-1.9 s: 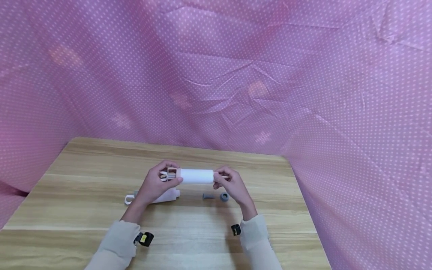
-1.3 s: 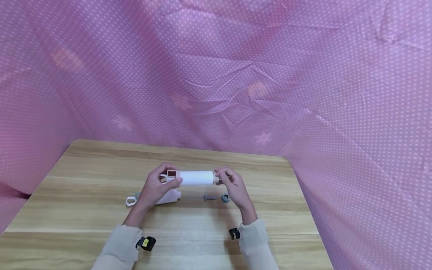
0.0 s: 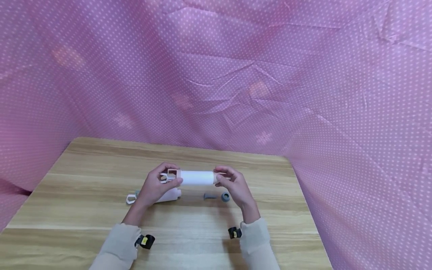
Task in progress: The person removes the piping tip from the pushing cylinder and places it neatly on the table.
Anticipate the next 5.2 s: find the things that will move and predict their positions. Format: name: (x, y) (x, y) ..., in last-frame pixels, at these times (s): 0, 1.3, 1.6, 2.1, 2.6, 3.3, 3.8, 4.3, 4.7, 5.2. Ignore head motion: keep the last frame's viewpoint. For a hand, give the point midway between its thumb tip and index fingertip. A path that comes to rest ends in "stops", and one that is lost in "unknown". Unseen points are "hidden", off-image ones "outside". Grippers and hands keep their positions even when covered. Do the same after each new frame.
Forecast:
white piping cylinder with pink handle: (192, 178) (192, 180) (192, 180) (189, 177) (187, 177) (175, 169) (169, 168) (169, 170) (170, 173) (171, 173)
left hand: (177, 174) (177, 176) (177, 175) (175, 173) (173, 173) (162, 164) (158, 163) (159, 165) stops

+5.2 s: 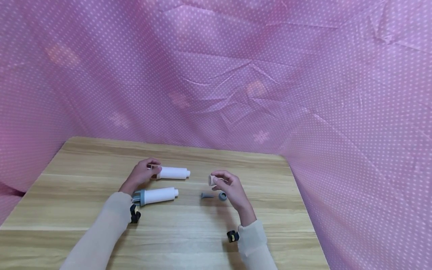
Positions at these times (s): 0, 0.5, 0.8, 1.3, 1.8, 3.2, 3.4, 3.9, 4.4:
pink screw ring: (211, 180) (208, 181) (208, 179) (203, 178) (198, 181) (194, 179) stops
thin pink piping tip: (219, 179) (216, 180) (215, 178) (211, 178) (205, 180) (199, 182) stops
left hand: (159, 166) (158, 161) (164, 159) (180, 169) (191, 176) (190, 179) stops
right hand: (210, 177) (206, 177) (205, 176) (201, 175) (195, 177) (197, 182) (200, 182) (204, 181) (203, 181)

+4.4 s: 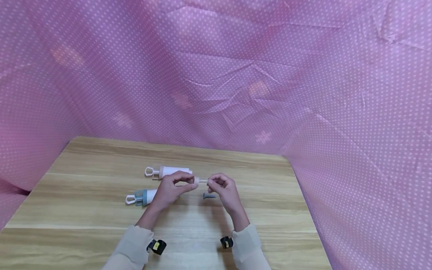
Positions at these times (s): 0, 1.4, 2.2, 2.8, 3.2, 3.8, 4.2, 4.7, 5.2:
thin pink piping tip: (203, 181) (202, 182) (202, 182) (193, 182) (193, 183) (193, 180) (195, 182) stops
right hand: (206, 181) (202, 182) (201, 182) (199, 182) (199, 182) (199, 178) stops

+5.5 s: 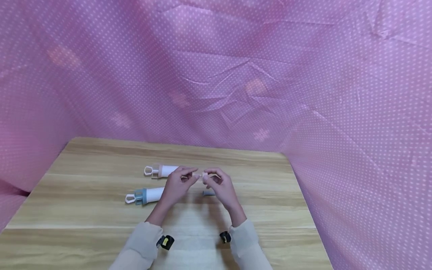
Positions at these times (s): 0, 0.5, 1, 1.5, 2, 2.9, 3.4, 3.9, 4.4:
pink screw ring: (205, 177) (212, 171) (217, 169) (221, 170) (222, 171) (224, 174) stops
thin pink piping tip: (198, 176) (198, 168) (205, 167) (208, 167) (211, 169) (210, 175) stops
left hand: (196, 172) (191, 166) (198, 165) (201, 165) (205, 167) (205, 171) stops
right hand: (202, 174) (209, 169) (215, 169) (218, 168) (218, 169) (218, 173) stops

